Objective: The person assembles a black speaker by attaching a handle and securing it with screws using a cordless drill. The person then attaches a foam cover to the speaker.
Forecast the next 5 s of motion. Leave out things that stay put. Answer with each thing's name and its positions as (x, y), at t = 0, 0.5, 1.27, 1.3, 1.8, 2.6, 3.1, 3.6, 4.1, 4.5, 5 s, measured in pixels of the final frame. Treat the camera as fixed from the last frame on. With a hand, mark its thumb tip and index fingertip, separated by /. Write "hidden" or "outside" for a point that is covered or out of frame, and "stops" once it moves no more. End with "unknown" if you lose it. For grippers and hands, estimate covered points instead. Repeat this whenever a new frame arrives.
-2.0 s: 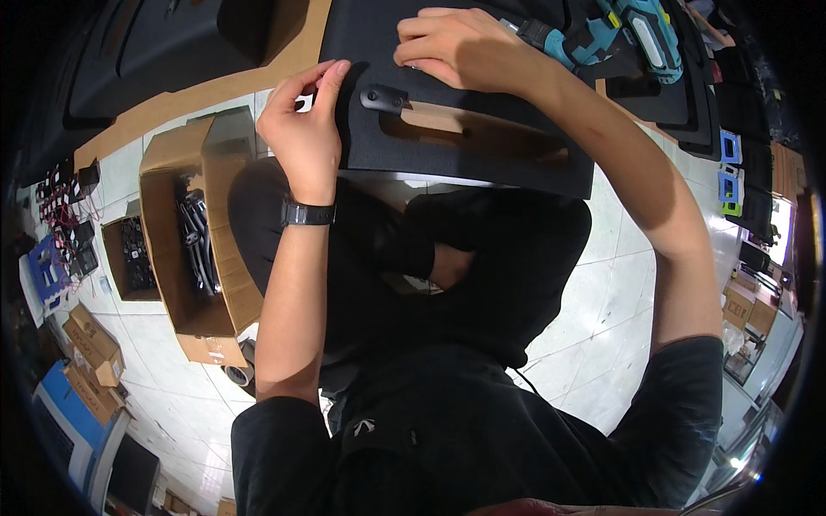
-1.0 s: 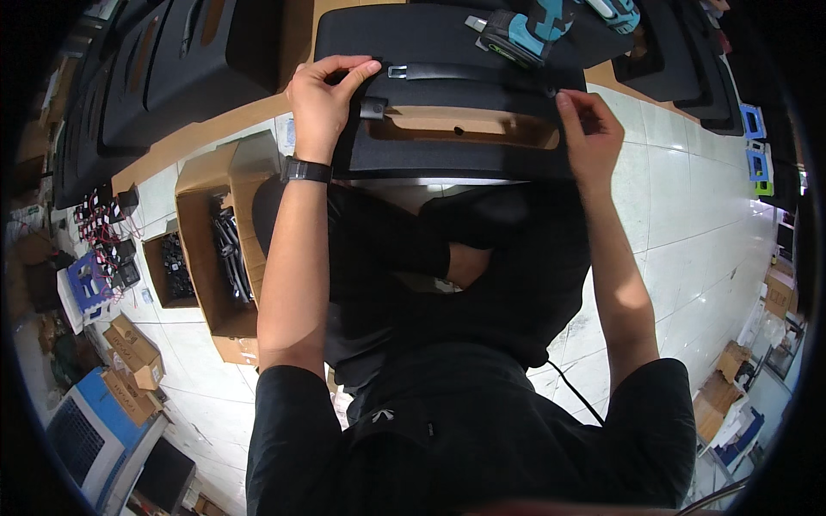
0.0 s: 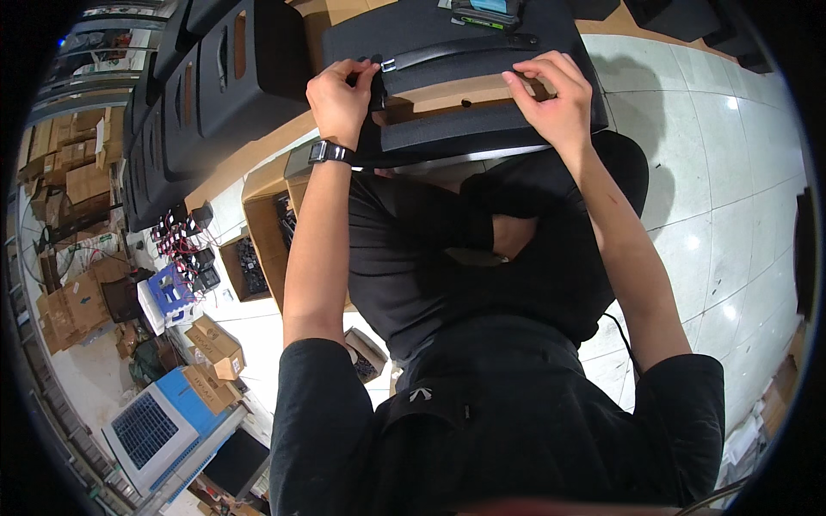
thin black pointed tool: hidden hidden hidden hidden hidden hidden hidden (692, 287) (692, 287) (699, 239) (700, 180)
left hand: (375, 66)/(363, 68) (377, 67)/(366, 65) (387, 68)/(362, 42) (388, 68)/(364, 41) (396, 63)/(378, 40) (365, 62)/(354, 64) (380, 183)/(376, 174) (533, 246)/(531, 245) (492, 199)/(491, 190) (346, 86)/(344, 69) (358, 88)/(356, 75)
right hand: (510, 76)/(520, 70) (498, 82)/(508, 75) (384, 70)/(389, 64) (385, 69)/(391, 63) (388, 67)/(397, 61) (412, 63)/(409, 53) (627, 206)/(630, 192) (553, 278)/(557, 269) (633, 240)/(638, 236) (635, 210)/(644, 207) (621, 162)/(627, 161)

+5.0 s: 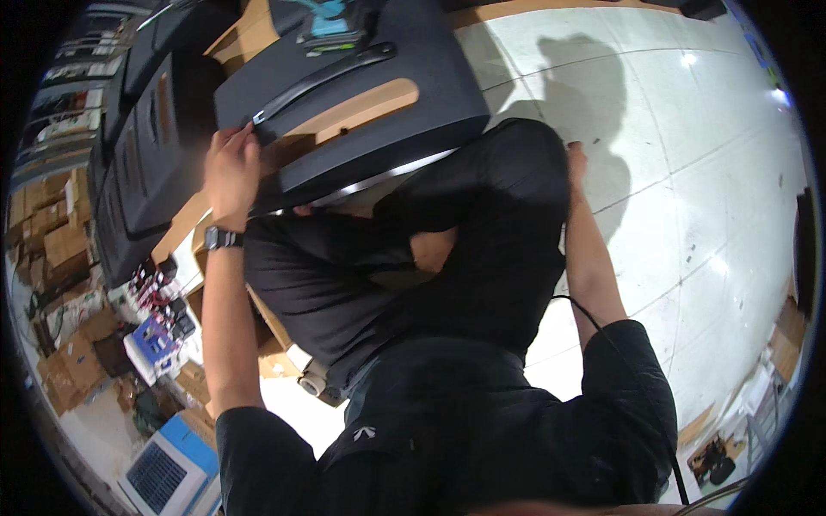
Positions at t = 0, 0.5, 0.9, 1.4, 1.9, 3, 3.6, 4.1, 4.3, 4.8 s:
thin black pointed tool: (622, 153) (606, 87) (277, 77) (300, 92) (307, 91) (267, 89) (267, 92) (247, 105) (234, 101) (497, 121)
left hand: (250, 138)/(250, 124) (258, 118)/(230, 106) (257, 110)/(238, 94) (249, 103)/(243, 83) (249, 102)/(244, 86) (244, 99)/(233, 80) (244, 99)/(236, 77) (245, 99)/(238, 78) (246, 101)/(244, 78) (273, 116)/(238, 95)
right hand: (562, 146)/(570, 144) (626, 96)/(625, 90) (271, 98)/(278, 87) (269, 109)/(270, 101) (264, 115)/(266, 107) (254, 101)/(264, 94) (250, 113)/(252, 103) (251, 114)/(255, 101) (245, 101)/(253, 87) (515, 112)/(519, 115)

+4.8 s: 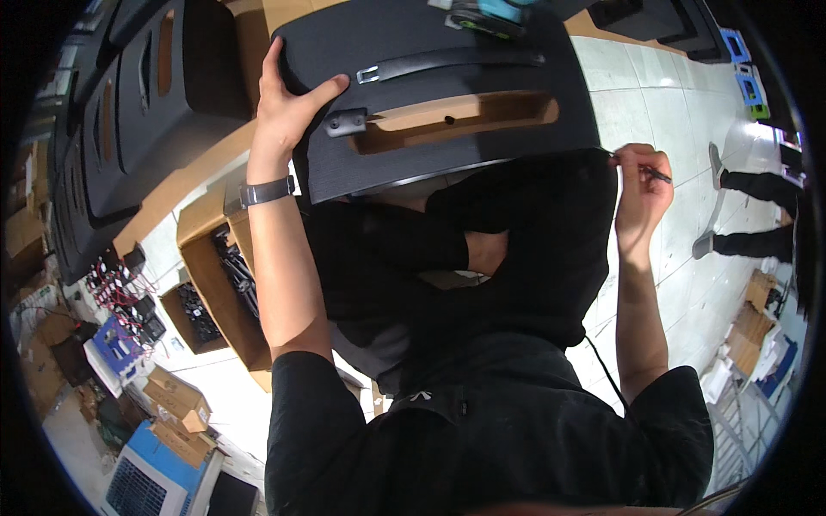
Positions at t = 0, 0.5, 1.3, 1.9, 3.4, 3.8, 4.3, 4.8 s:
black handle end cap: (346, 123) (339, 131) (329, 144) (324, 108) (358, 81) stops
thin black pointed tool: (645, 170) (577, 250) hidden hidden hidden hidden hidden hidden
left hand: (343, 83)/(282, 48) (282, 74)/(267, 69) (338, 152)/(319, 111) (324, 114)/(310, 98) (352, 111)/(343, 80) (350, 119)/(345, 85) stops
right hand: (623, 152)/(626, 155) (576, 246)/(586, 255) (588, 151)/(593, 146) (596, 161)/(597, 160) (607, 108)/(606, 99) (593, 109)/(594, 98) (593, 114)/(594, 102) (587, 109)/(587, 99)

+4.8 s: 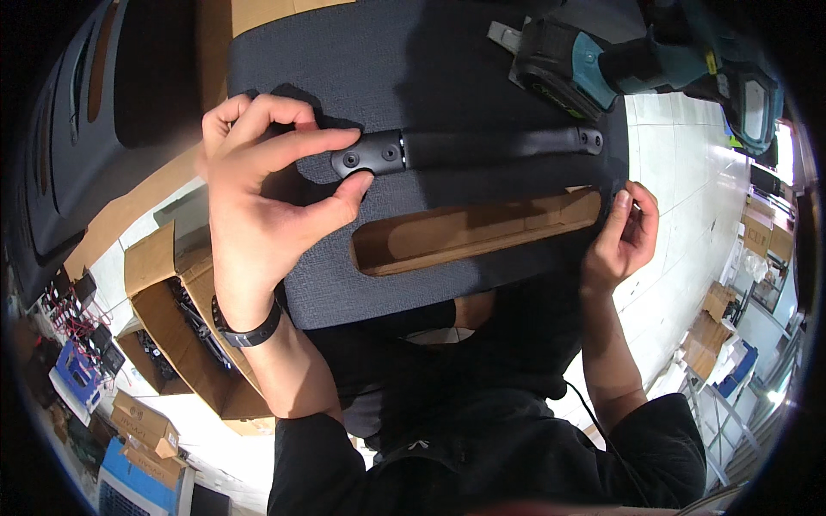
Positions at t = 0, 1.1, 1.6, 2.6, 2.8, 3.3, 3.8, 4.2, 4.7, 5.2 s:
teal cordless drill: (652, 67) (652, 67) (652, 67) (618, 26) (629, 41) (633, 15) outside hidden hidden (790, 235)
black handle end cap: (368, 156) (362, 135) (351, 121) (352, 128) (352, 128) (352, 128) (352, 128) (360, 124) (370, 119) (375, 116)
small black screw: hidden (521, 162) (355, 115) hidden hidden hidden hidden hidden hidden (359, 89)
left hand: (348, 192)/(344, 145) (352, 156)/(338, 114) (356, 138)/(330, 98) (289, 109)/(277, 82) (302, 110)/(292, 87) (312, 130)/(310, 111) (312, 126)/(306, 105) (339, 108)/(336, 95) (353, 115)/(346, 94) (361, 111)/(348, 92)
right hand: (621, 196)/(624, 184) (525, 178)/(531, 164) (366, 111)/(359, 94) (589, 40)/(632, 15) (598, 29)/outside (558, 21)/outside outside unknown

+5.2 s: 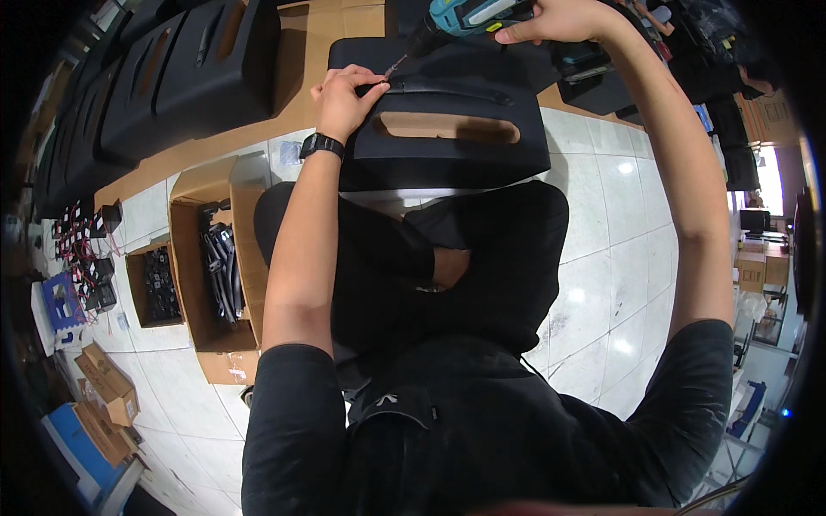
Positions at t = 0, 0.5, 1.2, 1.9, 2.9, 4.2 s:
teal cordless drill: (497, 18) (501, 19) (407, 21) (438, 3) (410, 9) (429, 2)
left hand: (386, 89)/(380, 82) (387, 88)/(381, 82) (388, 92)/(381, 85) (395, 104)/(381, 90) stops
right hand: (503, 45)/(487, 25) (501, 44)/(486, 25) (467, 24)/(439, 13) (473, 15)/(456, 4) (467, 18)/(464, 7) (461, 19)/(475, 6)

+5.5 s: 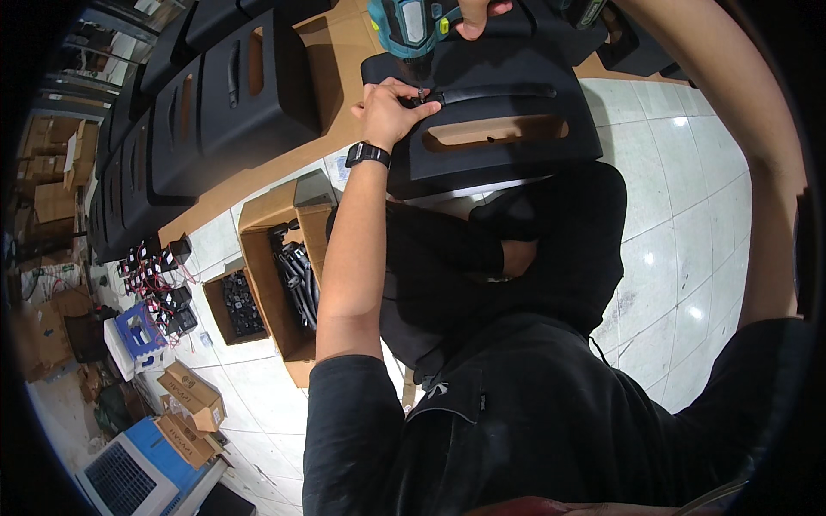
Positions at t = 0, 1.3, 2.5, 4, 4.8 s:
teal cordless drill: (439, 21) hidden hidden (659, 204) (591, 222)
left hand: (439, 112)/(423, 97) (436, 108)/(413, 96) (438, 110)/(416, 96) (436, 109)/(425, 99) (374, 387)/(374, 390)

